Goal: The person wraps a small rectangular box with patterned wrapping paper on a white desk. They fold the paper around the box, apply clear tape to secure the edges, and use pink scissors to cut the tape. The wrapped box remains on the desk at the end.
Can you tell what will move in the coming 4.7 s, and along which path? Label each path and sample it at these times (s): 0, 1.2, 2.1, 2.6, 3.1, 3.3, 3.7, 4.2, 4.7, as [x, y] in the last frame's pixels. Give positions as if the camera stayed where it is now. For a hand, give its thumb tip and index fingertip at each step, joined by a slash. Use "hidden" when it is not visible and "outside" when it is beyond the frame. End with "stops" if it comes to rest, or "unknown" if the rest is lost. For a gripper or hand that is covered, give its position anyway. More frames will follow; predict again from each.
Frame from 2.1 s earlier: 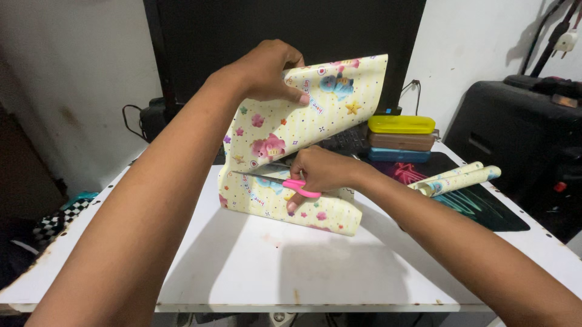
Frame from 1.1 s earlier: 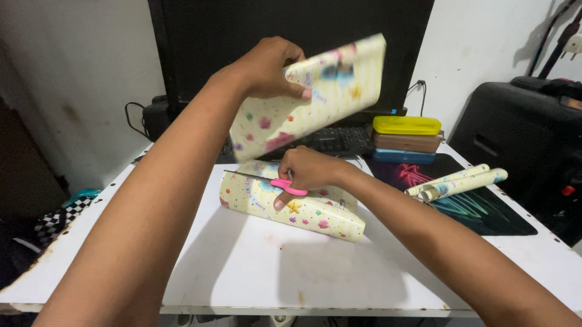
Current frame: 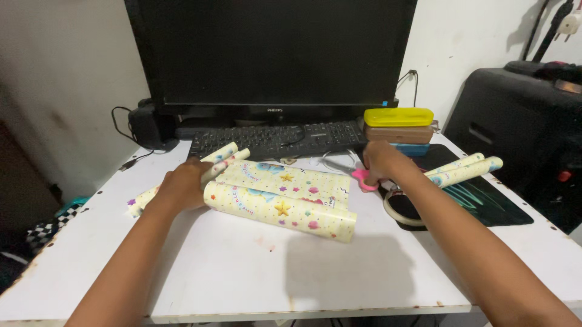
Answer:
blue and white TOIR box: hidden hidden hidden hidden [278, 181] [294, 174] [305, 170] [320, 191] [322, 194]
large patterned wrapping paper sheet: [280, 199] [285, 198] [290, 209] [290, 216] [287, 208] [289, 210] [275, 204] [262, 219] [283, 225]
left hand: [216, 199]/[211, 173] [221, 180]/[237, 201] [254, 254]/[227, 177] [254, 256]/[233, 174] [250, 259]/[219, 179] [243, 255]/[204, 202] [204, 217]/[193, 212] [176, 195]/[173, 152] [322, 200]/[289, 160]
right hand: [374, 184]/[373, 170] [328, 230]/[331, 209] [322, 231]/[291, 196] [327, 218]/[276, 172] [307, 187]/[293, 149] [303, 167]/[297, 137] [317, 154]/[316, 152] [327, 171]/[324, 180] [341, 175]/[343, 155]

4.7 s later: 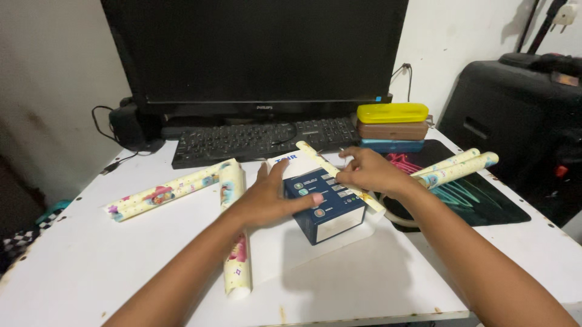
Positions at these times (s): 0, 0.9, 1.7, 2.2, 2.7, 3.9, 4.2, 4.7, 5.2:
roll of clear tape: [403, 210] [403, 210] [403, 210] [403, 210] [403, 210] [403, 210] [403, 210] [403, 210] [404, 194]
blue and white TOIR box: [318, 199] [325, 196] [315, 202] [313, 206] [308, 206] [292, 202] [301, 205] [317, 205] [322, 208]
large patterned wrapping paper sheet: [277, 232] [309, 244] [337, 238] [329, 241] [325, 215] [308, 232] [312, 235] [318, 236] [319, 239]
left hand: [318, 206]/[283, 163] [342, 235]/[327, 186] [346, 194]/[310, 154] [333, 186]/[304, 164] [317, 195]/[290, 177] [309, 237]/[299, 200] [296, 242]/[298, 208] [298, 232]/[304, 209] [312, 225]/[339, 199]
right hand: [337, 178]/[339, 157] [349, 170]/[355, 173] [344, 167]/[343, 174] [333, 164]/[330, 170] [316, 194]/[314, 187] [300, 212]/[318, 172] [314, 203]/[330, 185] [361, 203]/[358, 191] [378, 180]/[371, 181]

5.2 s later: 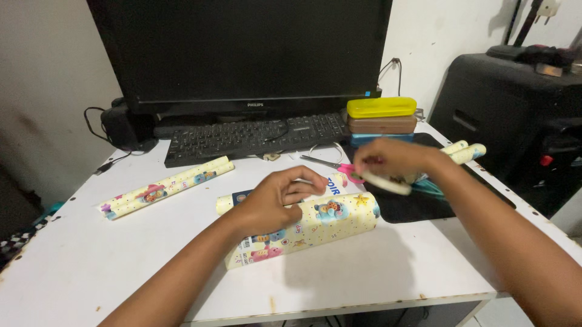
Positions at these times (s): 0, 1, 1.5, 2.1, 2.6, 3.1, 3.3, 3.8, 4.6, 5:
roll of clear tape: [385, 181] [299, 150] [315, 147] [316, 158] [309, 155] [300, 149] [295, 150] [292, 150] stops
left hand: [297, 215]/[323, 189] [315, 184]/[324, 184] [311, 176]/[318, 170] [314, 179]/[321, 173] [312, 179]/[313, 172] [309, 177]/[306, 172] [310, 178]/[305, 173] [310, 181]/[305, 173] [306, 179]/[299, 171] [304, 183]/[298, 175]
right hand: [364, 171]/[357, 172] [317, 152]/[310, 146] [324, 135]/[319, 121] [323, 143]/[316, 127] [322, 161]/[302, 144] [306, 175]/[310, 144] [305, 175]/[310, 146] [307, 165]/[306, 149] [308, 164]/[307, 147] [308, 169]/[309, 161]

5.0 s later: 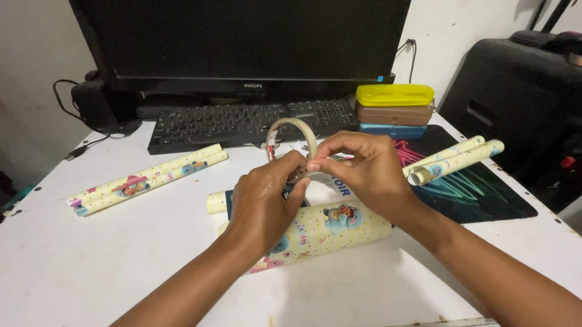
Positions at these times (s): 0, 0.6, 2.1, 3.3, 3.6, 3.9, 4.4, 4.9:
roll of clear tape: [292, 148] [289, 150] [296, 148] [344, 109] [350, 93] [355, 123] [360, 176] [367, 167]
left hand: [308, 182]/[301, 172] [307, 182]/[300, 171] [303, 166]/[300, 163] [286, 156]/[290, 134] [296, 164]/[281, 117] [336, 219]/[313, 187] [329, 214]/[296, 177] [341, 223]/[310, 180]
right hand: [313, 165]/[314, 155] [312, 165]/[313, 147] [311, 174]/[313, 164] [299, 146]/[289, 131] [303, 139]/[296, 135] [337, 131]/[332, 128] [353, 160]/[353, 158] [343, 160]/[344, 158]

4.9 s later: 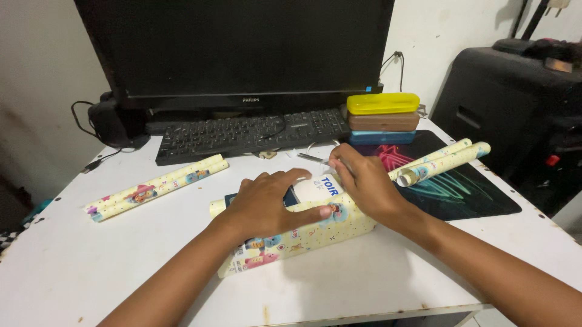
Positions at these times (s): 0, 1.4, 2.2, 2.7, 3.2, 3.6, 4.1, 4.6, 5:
roll of clear tape: [355, 171] [315, 154] [306, 164] [306, 162] [309, 158] [297, 164] [282, 171] [276, 169] [265, 166]
blue and white TOIR box: [300, 195] [287, 200] [267, 197] [264, 197] [262, 198] [272, 198] [289, 199] [299, 195] [292, 203]
left hand: [330, 221]/[304, 185] [293, 223]/[275, 199] [284, 222]/[281, 216] [284, 225]/[281, 217] [284, 226]/[280, 222] [285, 228]/[279, 222] [286, 229]/[284, 206] [282, 230]/[294, 216] [281, 224]/[290, 221]
right hand: [332, 165]/[334, 163] [308, 178]/[297, 172] [300, 211]/[302, 201] [299, 213]/[295, 205] [299, 220]/[299, 205] [302, 226]/[292, 191] [293, 200]/[285, 178] [284, 197]/[272, 179] [279, 195]/[257, 179]

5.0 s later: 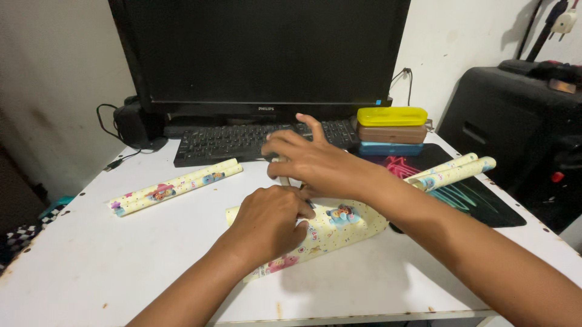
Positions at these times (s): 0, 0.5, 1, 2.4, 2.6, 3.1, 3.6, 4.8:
pink-handled scissors: hidden [370, 176] hidden [349, 174] [350, 176] [367, 141] [353, 184] [343, 182]
roll of clear tape: [286, 170] [304, 165] [296, 166] [295, 168] [294, 169] [291, 166] [287, 165] [285, 163]
left hand: [300, 225]/[307, 223] [304, 229]/[304, 221] [305, 230]/[308, 220] [297, 201]/[296, 190] [298, 201]/[301, 194] [297, 196]/[300, 193] [294, 192]/[297, 188] [295, 191]/[298, 189]
right hand: [297, 197]/[277, 181] [296, 199]/[280, 164] [303, 195]/[299, 175] [368, 186]/[358, 176] [367, 187]/[356, 177] [378, 169]/[369, 147] [380, 196]/[354, 188] [370, 191]/[345, 185]

